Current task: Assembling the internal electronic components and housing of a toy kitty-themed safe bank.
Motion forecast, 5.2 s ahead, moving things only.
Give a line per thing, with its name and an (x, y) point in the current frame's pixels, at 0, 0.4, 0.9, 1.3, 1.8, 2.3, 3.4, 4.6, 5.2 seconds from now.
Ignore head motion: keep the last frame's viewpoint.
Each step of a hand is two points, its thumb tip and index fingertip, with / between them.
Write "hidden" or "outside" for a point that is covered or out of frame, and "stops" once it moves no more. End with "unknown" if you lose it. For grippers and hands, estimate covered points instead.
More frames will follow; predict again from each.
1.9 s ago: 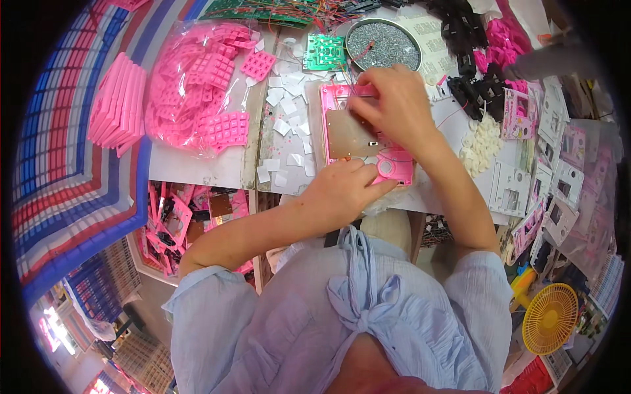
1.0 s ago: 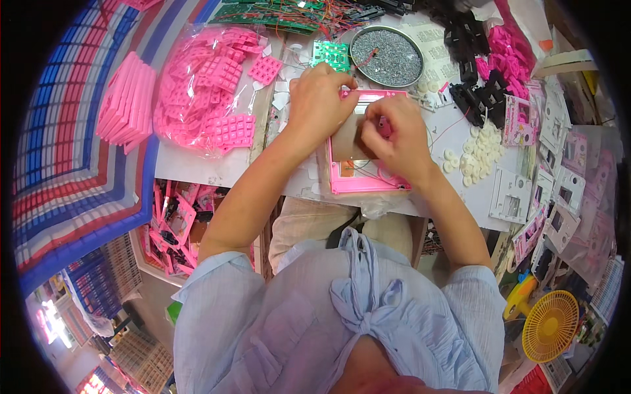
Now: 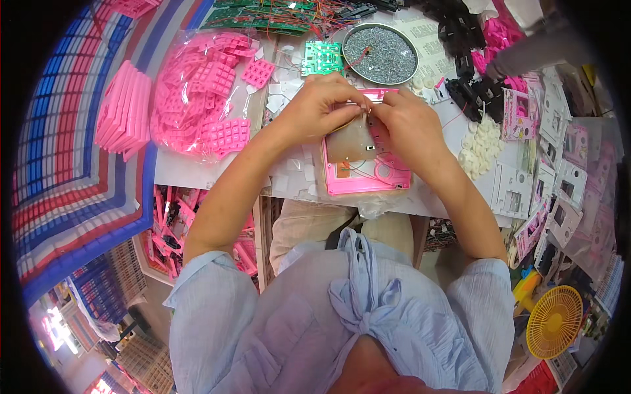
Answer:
left hand: (360, 111)/(364, 109) (359, 122)/(363, 119) (351, 102)/(350, 93) (367, 116)/(367, 112) (365, 120)/(365, 116) (369, 127)/(366, 122) (358, 113)/(357, 109) (375, 104)/(371, 99) (341, 97)/(341, 88)
right hand: (382, 123)/(384, 120) (378, 143)/(382, 140) (375, 144)/(363, 122) (376, 148)/(368, 130) (381, 143)/(389, 141) (384, 138)/(388, 131) (383, 123)/(384, 116) (389, 136)/(377, 122) (399, 129)/(391, 120)

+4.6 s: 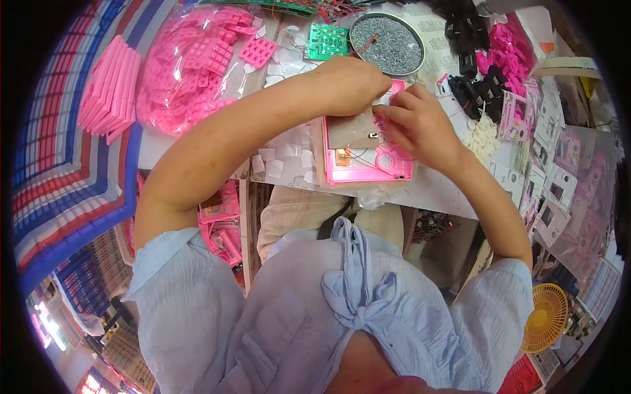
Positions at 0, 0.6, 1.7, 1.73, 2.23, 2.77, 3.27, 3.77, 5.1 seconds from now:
black plastic bill-feeder mechanism: (464, 98) (464, 98) (464, 98) (464, 98) (460, 92) (456, 87) (374, 125) (364, 125) (379, 110)
left hand: (378, 92)/(373, 87) (345, 83)/(344, 73) (354, 105)/(357, 97) (355, 107)/(357, 99) (351, 118)/(353, 111) (345, 115)/(345, 106) (338, 106)/(338, 99) (345, 104)/(344, 100) (332, 106)/(332, 98)
right hand: (390, 125)/(379, 111) (402, 120)/(393, 110) (372, 118)/(369, 100) (371, 121)/(368, 102) (432, 74)/(438, 49) (454, 90)/(456, 70) (396, 104)/(400, 94) (361, 140)/(365, 108) (388, 114)/(385, 82)

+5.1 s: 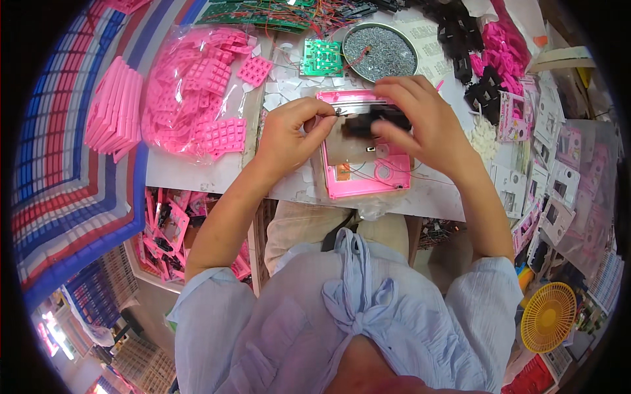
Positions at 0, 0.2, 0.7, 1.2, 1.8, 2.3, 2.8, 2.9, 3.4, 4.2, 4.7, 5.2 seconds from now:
black plastic bill-feeder mechanism: (376, 122) (376, 119) (368, 135) (365, 139) (363, 137) (368, 137) (368, 137) (368, 137) (378, 136) (370, 140) (368, 140) (374, 139)
gray electric screwdriver: (562, 68) (562, 68) (562, 68) (562, 68) (562, 68) (562, 68) (529, 40) (515, 48) (524, 150) (494, 126) (486, 128) (484, 77)
left hand: (330, 120)/(330, 113) (337, 114)/(337, 106) (347, 122)/(348, 115) (344, 134)/(347, 127) (358, 121)/(351, 119) (373, 69)/(372, 63) (393, 61)/(387, 61) (394, 72)/(387, 67) (370, 149)/(365, 141) (358, 153)/(357, 124) stops
right hand: (385, 126)/(380, 94) (387, 139)/(383, 103) (381, 151)/(375, 108) (382, 153)/(370, 126) (379, 149)/(369, 123) (503, 80)/(528, 55) (495, 38)/(481, 8) (494, 51)/(472, 14) (463, 152)/(447, 74) (395, 120)/(394, 80) (374, 121)/(379, 91) (369, 140)/(364, 63)

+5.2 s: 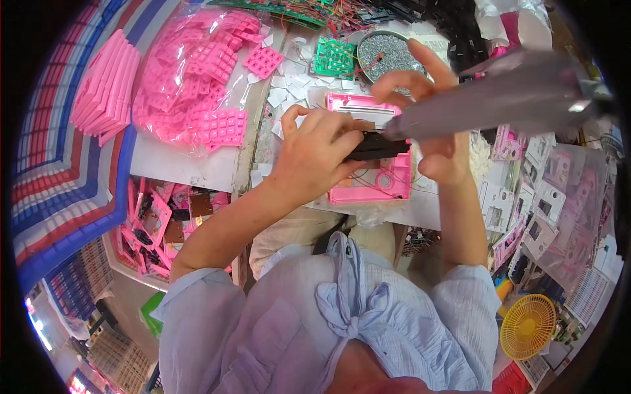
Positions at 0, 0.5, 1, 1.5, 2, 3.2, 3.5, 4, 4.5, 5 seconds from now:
pink housing panel with circuit board and wires: (370, 158) (368, 149) (370, 151) (371, 155) (389, 157) (374, 154) (374, 156) (199, 231) (182, 239) hidden
black plastic bill-feeder mechanism: (373, 147) (369, 111) (361, 108) (360, 108) (358, 109) (374, 113) (370, 112) (164, 183) hidden hidden
gray electric screwdriver: (493, 100) (543, 38) (543, 38) (543, 38) (482, 41) (499, 84) (472, 75) (540, 52) stops
round magenta knob: hidden hidden hidden hidden hidden hidden hidden hidden (492, 90) (382, 154)
left hand: (357, 163)/(358, 135) (350, 155)/(325, 108) (351, 156)/(351, 111) (385, 73)/(381, 67) (393, 67)/(387, 64) (374, 123)/(377, 111) (373, 118)/(379, 100) (175, 202)/(170, 162) (228, 236)/(226, 217) (359, 202)/(373, 169)
right hand: (386, 153)/(391, 73) (384, 105)/(386, 107) (388, 123)/(383, 102) (388, 124)/(384, 100) (498, 36)/(471, 2) (438, 67)/(441, 60) (402, 69)/(411, 67) (503, 100)/(506, 90) (481, 95)/(485, 85) (396, 163)/(399, 142)

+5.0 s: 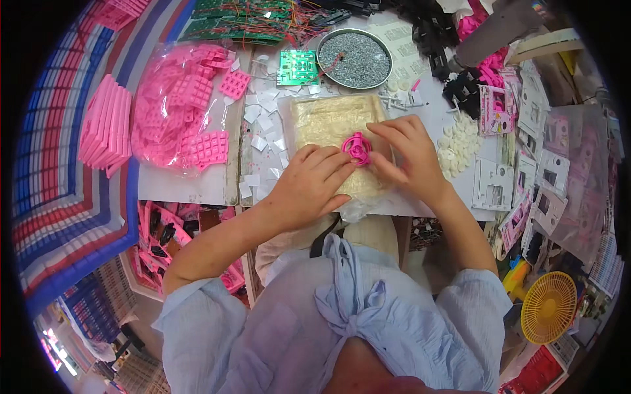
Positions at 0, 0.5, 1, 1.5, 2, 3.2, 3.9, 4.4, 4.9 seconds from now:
pink housing panel with keypad grid: (119, 125) (119, 125) (100, 125) (327, 134) (306, 144) (314, 128) (314, 136) (310, 141) (308, 142)
kitty-printed faceplate card: (496, 110) (496, 110) (496, 110) (496, 110) (492, 108) (311, 139) (307, 153) (299, 159) (293, 165)
left hand: (344, 199)/(351, 164) (337, 204)/(352, 178) (100, 123)/(69, 120) (306, 179)/(254, 102) (287, 146)/(276, 102) (299, 160)/(239, 118) (311, 168)/(247, 112) (305, 170)/(243, 117) (307, 179)/(232, 118)
right hand: (373, 155)/(371, 133) (368, 141)/(367, 134) (375, 143)/(371, 132) (342, 169)/(331, 137) (480, 112)/(493, 98) (341, 173)/(351, 119) (335, 188)/(344, 131) (326, 196)/(333, 132) (329, 199)/(335, 134)

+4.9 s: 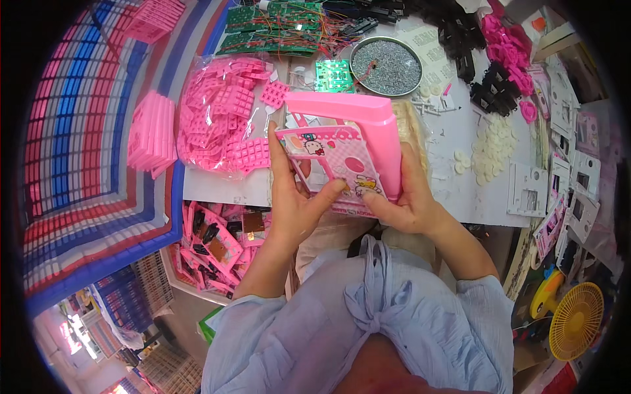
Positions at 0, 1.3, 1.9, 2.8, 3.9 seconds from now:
pink housing panel with keypad grid: (347, 148) (324, 159) (322, 166) (345, 137) (381, 163)
kitty-printed faceplate card: (330, 169) (313, 173) (319, 181) (340, 146) hidden
left hand: (345, 183)/(274, 126) (331, 189)/(256, 140) (257, 131)/(281, 127) (281, 125)/(309, 143) (338, 199)/(351, 178)
right hand: (365, 201)/(370, 140) (344, 207)/(341, 144) (351, 200)/(343, 147) (380, 185)/(376, 148) (418, 163)/(403, 137)

